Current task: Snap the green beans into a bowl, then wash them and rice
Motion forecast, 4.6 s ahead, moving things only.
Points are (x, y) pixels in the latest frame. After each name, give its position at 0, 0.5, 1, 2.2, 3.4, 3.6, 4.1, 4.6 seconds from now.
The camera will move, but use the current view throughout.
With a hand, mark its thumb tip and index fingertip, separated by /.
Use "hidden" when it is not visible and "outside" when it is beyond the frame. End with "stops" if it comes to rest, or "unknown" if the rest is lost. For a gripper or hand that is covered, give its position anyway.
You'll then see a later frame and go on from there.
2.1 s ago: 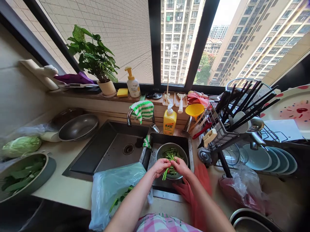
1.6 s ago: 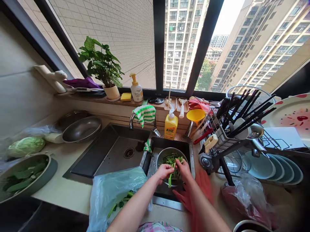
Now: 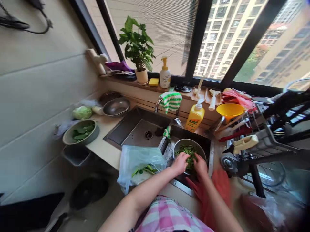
translucent plastic bag of greens: (139, 164) (139, 168) (139, 167) (136, 162) (132, 163) stops
bunch of green bean stalks: hidden hidden hidden (133, 165) (168, 153) (170, 146) (177, 138) (181, 138)
left hand: (186, 166)/(190, 158) (133, 170)/(138, 158) (127, 167)/(131, 170) (114, 171)/(120, 174) (185, 175)/(182, 172) (185, 161)/(181, 161) (190, 151)/(187, 150) (190, 149)/(186, 146)
right hand: (193, 159)/(192, 155) (188, 158)/(187, 154) (143, 176)/(137, 175) (140, 166)/(140, 167) (183, 180)/(181, 188) (182, 168)/(182, 174) (190, 151)/(187, 156) (189, 152)/(188, 156)

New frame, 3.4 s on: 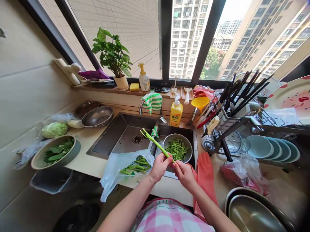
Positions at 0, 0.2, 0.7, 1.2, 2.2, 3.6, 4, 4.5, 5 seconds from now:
bunch of green bean stalks: (158, 145) (159, 139) (164, 132) (168, 132) (170, 133) (167, 139) (169, 138) (174, 140) (171, 139)
left hand: (174, 158)/(171, 158) (173, 148)/(170, 150) (176, 140)/(174, 140) (176, 139)/(173, 137) (177, 138)/(175, 141) (176, 138)/(175, 139) (178, 140)/(176, 140) (178, 146)/(177, 146) (177, 144)/(174, 143)
right hand: (174, 163)/(173, 172) (171, 155)/(172, 160) (177, 140)/(175, 145) (176, 142)/(176, 145) (175, 141)/(175, 143) unknown

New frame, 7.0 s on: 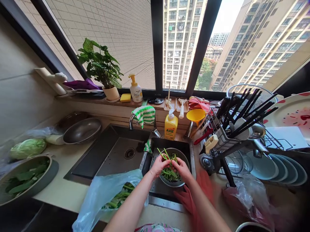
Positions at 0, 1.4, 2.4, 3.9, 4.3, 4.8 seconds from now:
thin green bean stalk: hidden hidden hidden (130, 206) (131, 213) (129, 226)
left hand: (171, 161)/(168, 159) (171, 160)/(167, 163) (179, 173)/(180, 175) outside (127, 208)/(130, 211) (128, 220)/(128, 221)
right hand: (172, 161)/(171, 162) (168, 165)/(171, 166) (175, 161)/(175, 165) (140, 203)/(139, 206) (135, 217)/(139, 220) (134, 209)/(134, 212)

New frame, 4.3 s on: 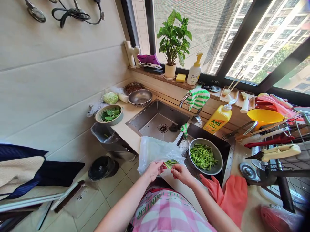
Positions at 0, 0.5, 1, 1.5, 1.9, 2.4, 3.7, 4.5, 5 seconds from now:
thin green bean stalk: (167, 166) (165, 173) (172, 168) (207, 168) (207, 158) (203, 148) (211, 157) hidden hidden
left hand: (165, 161)/(166, 165) (166, 169)/(165, 169) unknown
right hand: (170, 169)/(172, 173) (169, 165)/(168, 166) (179, 174)/(180, 177) (211, 173)/(209, 178) (211, 164)/(209, 169) (212, 155)/(209, 160) (213, 154)/(210, 154) (196, 158)/(193, 155) (179, 160)/(177, 162)

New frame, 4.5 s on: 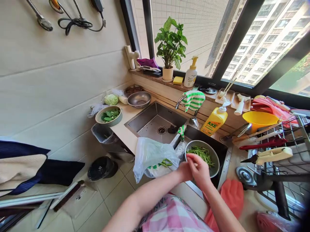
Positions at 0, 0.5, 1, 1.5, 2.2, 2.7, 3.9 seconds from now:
long green bean stalk: hidden (168, 162) (177, 169) (186, 176) (179, 156) (154, 151) (197, 146)
left hand: (193, 172)/(197, 169) (157, 156)/(161, 151) (167, 170)/(169, 168) (199, 188)/(196, 187) (192, 165)/(188, 164) (167, 159)/(165, 158) (208, 160)/(202, 155)
right hand: (189, 159)/(186, 156) (174, 161)/(172, 163) (186, 178)/(187, 183) (204, 201)/(204, 210) (196, 173)/(193, 176) (162, 168)/(162, 166) (202, 155)/(201, 157)

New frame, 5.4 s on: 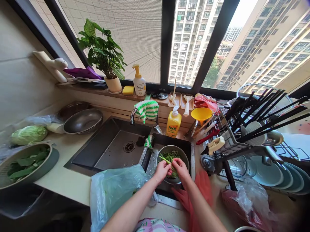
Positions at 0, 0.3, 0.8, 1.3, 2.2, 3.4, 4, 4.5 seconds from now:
translucent plastic bag of greens: (118, 191) (118, 191) (118, 191) (118, 191) (124, 190) (107, 211) (107, 214) (109, 215)
long green bean stalk: (167, 161) (169, 163) (173, 168) hidden hidden hidden hidden hidden
long green bean stalk: hidden hidden hidden hidden hidden hidden (133, 186) (150, 197)
left hand: (175, 164)/(171, 165) (170, 159)/(168, 161) (174, 166)/(172, 167) (171, 169)/(172, 171) (112, 199)/(119, 186) (92, 202)/(106, 199) (112, 201)/(120, 193) (157, 195)/(157, 193)
right hand: (173, 161)/(173, 162) (172, 165)/(173, 166) (175, 161)/(176, 164) (172, 164)/(171, 168) (137, 203)/(128, 201) (137, 189)/(134, 187) (144, 187)/(147, 183) (167, 208)/(164, 202)

